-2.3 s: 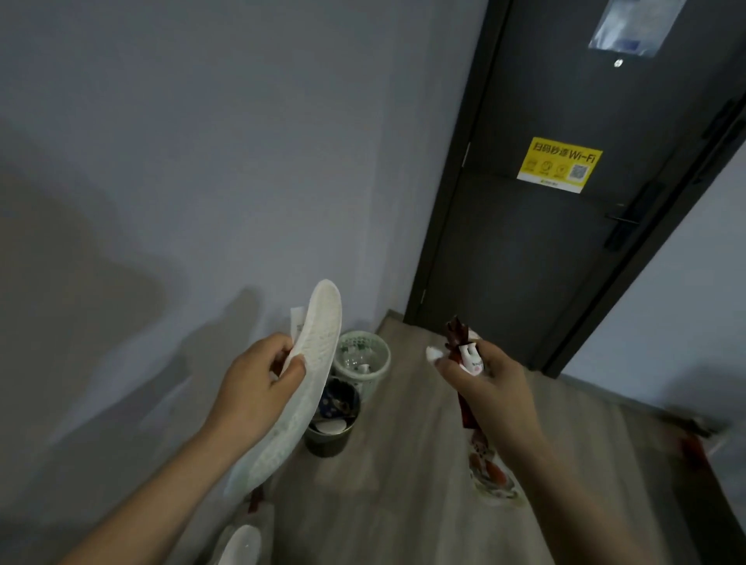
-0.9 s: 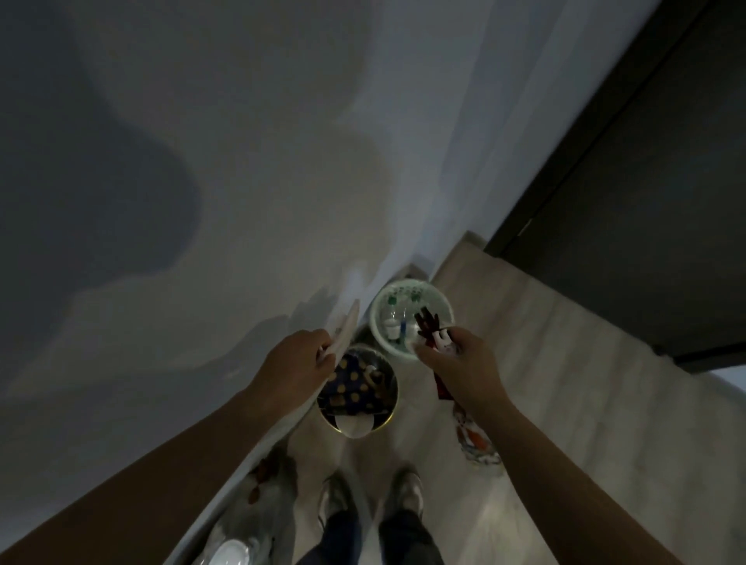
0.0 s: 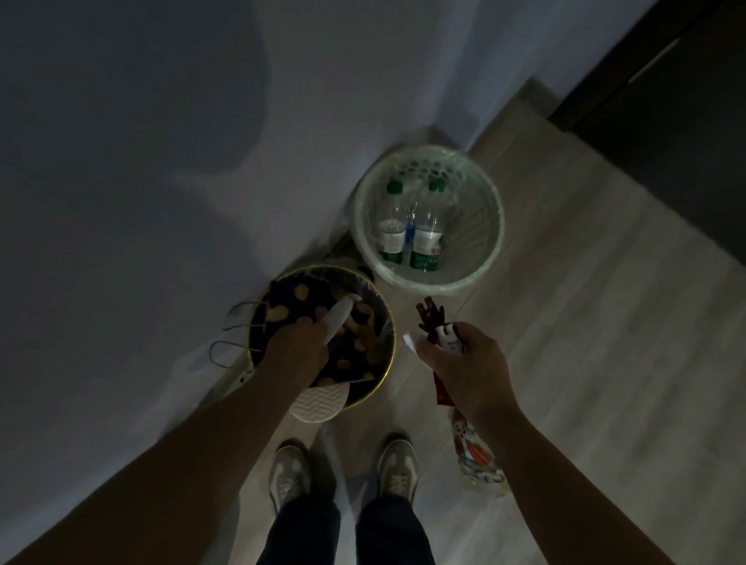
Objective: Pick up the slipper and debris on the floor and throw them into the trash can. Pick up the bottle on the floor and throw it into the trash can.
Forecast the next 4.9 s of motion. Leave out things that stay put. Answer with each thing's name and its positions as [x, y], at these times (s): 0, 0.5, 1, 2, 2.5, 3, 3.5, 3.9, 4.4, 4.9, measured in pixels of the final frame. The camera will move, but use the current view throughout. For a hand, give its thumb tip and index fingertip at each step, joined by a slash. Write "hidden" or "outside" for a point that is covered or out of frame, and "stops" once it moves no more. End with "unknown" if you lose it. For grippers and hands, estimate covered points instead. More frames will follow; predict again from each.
white disposable slipper: [321, 334] [315, 372] [303, 362] [287, 372] [287, 372] [287, 372] hidden hidden hidden hidden
bunch of red snack wrappers: [452, 393] [423, 387] [350, 354] [346, 342] [346, 342] hidden hidden hidden hidden hidden
left hand: [325, 338]/[319, 331] [330, 318]/[324, 318] [290, 351]/[282, 353] [190, 417]/[204, 364] unknown
right hand: [409, 335]/[423, 348] [389, 338]/[403, 348] [324, 328]/[351, 319] [340, 421]/[339, 362] unknown

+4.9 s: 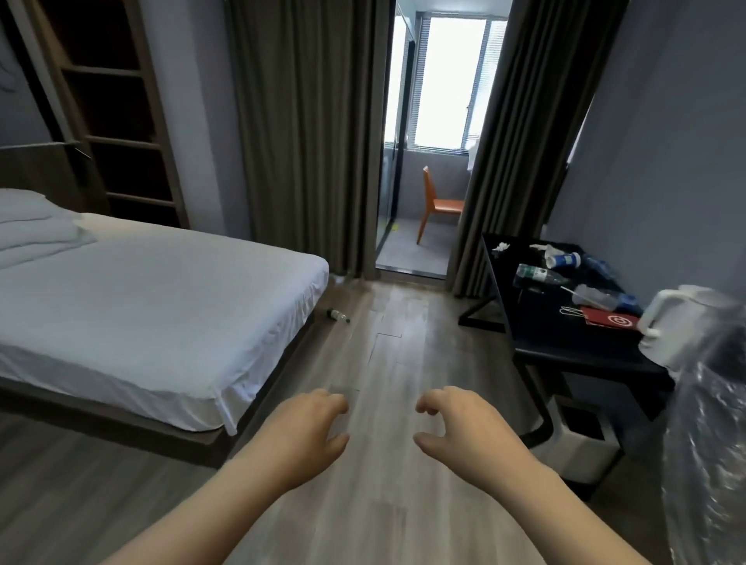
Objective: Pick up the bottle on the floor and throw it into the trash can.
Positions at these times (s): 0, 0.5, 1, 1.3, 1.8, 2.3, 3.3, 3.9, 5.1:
clear bottle with green cap and label: [338, 316] [338, 316] [338, 316] [338, 316] [338, 316] [338, 316] [338, 316] [337, 316] [348, 300]
left hand: [354, 425]/[352, 405] [330, 301]/[330, 295] [328, 244]/[327, 242] [319, 230]/[319, 229] [320, 218]/[321, 219] [336, 213]/[336, 213] [343, 275]/[341, 274] [339, 310]/[339, 305] [353, 290]/[347, 290]
right hand: [414, 425]/[411, 397] [366, 305]/[366, 295] [352, 245]/[353, 241] [343, 233]/[345, 231] [341, 223]/[346, 223] [356, 219]/[359, 219] [359, 269]/[362, 269] [356, 303]/[358, 302] [362, 288]/[365, 288]

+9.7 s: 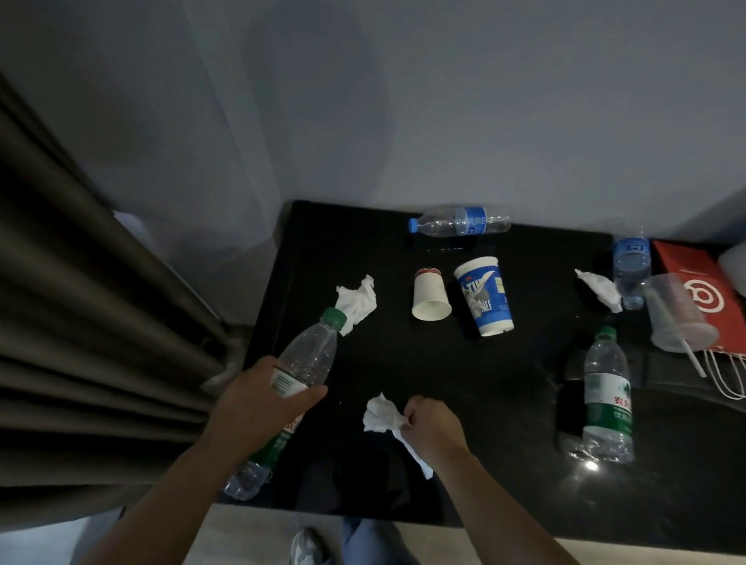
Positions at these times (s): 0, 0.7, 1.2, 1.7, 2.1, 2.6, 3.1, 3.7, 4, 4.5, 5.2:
clear bottle with green cap and label: [284, 402] [239, 379] [244, 372] [282, 354] [274, 353] [281, 342] [281, 308] [298, 237] [574, 451] hidden hidden
long crumpled white tissue: [396, 431] [373, 356] [374, 353] [404, 379] [401, 381] [420, 328] [413, 316] [484, 360] outside hidden hidden
small crumpled white tissue: [356, 303] [344, 305] [348, 315] [385, 335] [389, 335] [416, 288] [426, 269] [625, 275] hidden hidden hidden
white paper cup with red band: [430, 295] [430, 295] [430, 295] [430, 295] [430, 295] [428, 286] [430, 273] [552, 251] hidden hidden hidden
left hand: [325, 389]/[290, 377] [274, 357]/[238, 356] [279, 349]/[244, 347] [319, 340]/[285, 335] [314, 339]/[281, 334] [319, 326]/[287, 322] [320, 294]/[291, 292] [349, 240]/[343, 208] unknown
right hand: [409, 422]/[407, 420] [340, 325]/[348, 280] [356, 318]/[360, 307] [383, 345]/[402, 302] [386, 339]/[392, 317] [410, 298]/[434, 272] [410, 277]/[435, 251] [525, 280]/[642, 210] unknown

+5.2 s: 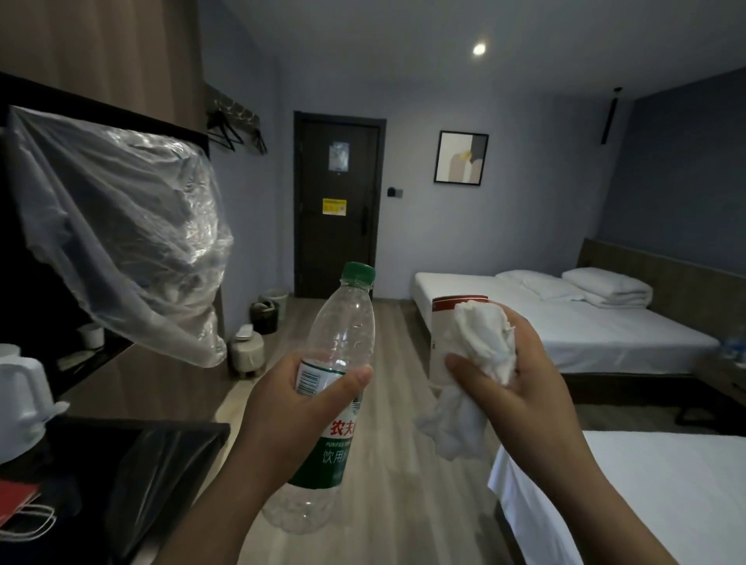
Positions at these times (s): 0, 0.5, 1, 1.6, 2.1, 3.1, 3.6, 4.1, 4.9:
clear bottle with green cap and label: [329, 397] [320, 292] [360, 270] [352, 253] [356, 243] [309, 237] [294, 233] [272, 232] [265, 261]
long crumpled white tissue: [455, 419] [380, 293] [406, 262] [383, 244] [383, 236] [333, 228] [316, 226] [295, 229] [283, 257]
small crumpled white tissue: [485, 340] [404, 260] [418, 245] [391, 233] [387, 227] [335, 222] [317, 221] [295, 224] [280, 254]
white paper cup with red band: [453, 341] [387, 262] [408, 246] [384, 233] [382, 227] [331, 223] [314, 221] [294, 225] [279, 255]
left hand: [364, 380]/[339, 364] [336, 275]/[328, 277] [377, 256]/[364, 260] [363, 240]/[353, 247] [364, 234]/[356, 239] [315, 230]/[309, 235] [300, 226]/[294, 232] [277, 227]/[273, 230] [268, 255]/[263, 258]
right hand: [454, 361]/[472, 305] [383, 265]/[402, 244] [407, 250]/[416, 233] [384, 235]/[390, 225] [382, 229]/[385, 220] [331, 226]/[333, 218] [314, 224]/[315, 218] [294, 227]/[295, 223] [280, 255]/[279, 254]

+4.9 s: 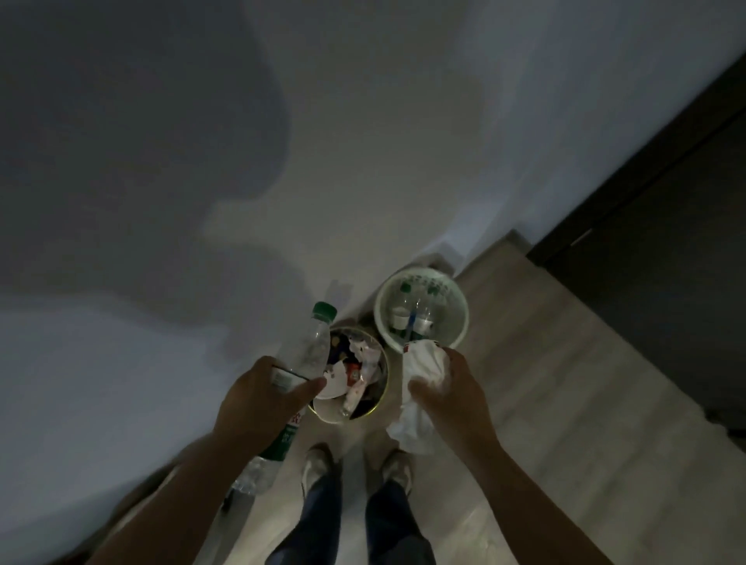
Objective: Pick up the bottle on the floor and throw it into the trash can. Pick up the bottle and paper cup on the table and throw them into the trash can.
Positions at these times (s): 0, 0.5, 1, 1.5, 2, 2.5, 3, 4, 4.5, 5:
clear bottle with green cap and label: [287, 396] [317, 378] [316, 377] [338, 358] [402, 311] [421, 331] [421, 331] hidden hidden hidden
long crumpled white tissue: [411, 425] [375, 396] [361, 395] [359, 379] [359, 379] [359, 379] [359, 379] hidden hidden hidden
small crumpled white tissue: [427, 362] [381, 359] [358, 364] [370, 365] [370, 365] [370, 365] [370, 365] hidden hidden hidden
white paper cup with red band: [416, 375] [384, 366] [364, 369] [379, 369] hidden hidden hidden hidden hidden hidden
left hand: [321, 376]/[286, 374] [342, 366]/[318, 359] [337, 368]/[317, 360] [364, 350]/[341, 342] [416, 321]/[402, 299] [402, 321]/[400, 308] [385, 307]/[372, 282] unknown
right hand: [413, 382]/[428, 350] [374, 369]/[387, 353] [350, 372]/[371, 358] [391, 375]/[402, 355] [432, 369]/[448, 352] [435, 356]/[452, 337] [453, 332]/[466, 298] unknown

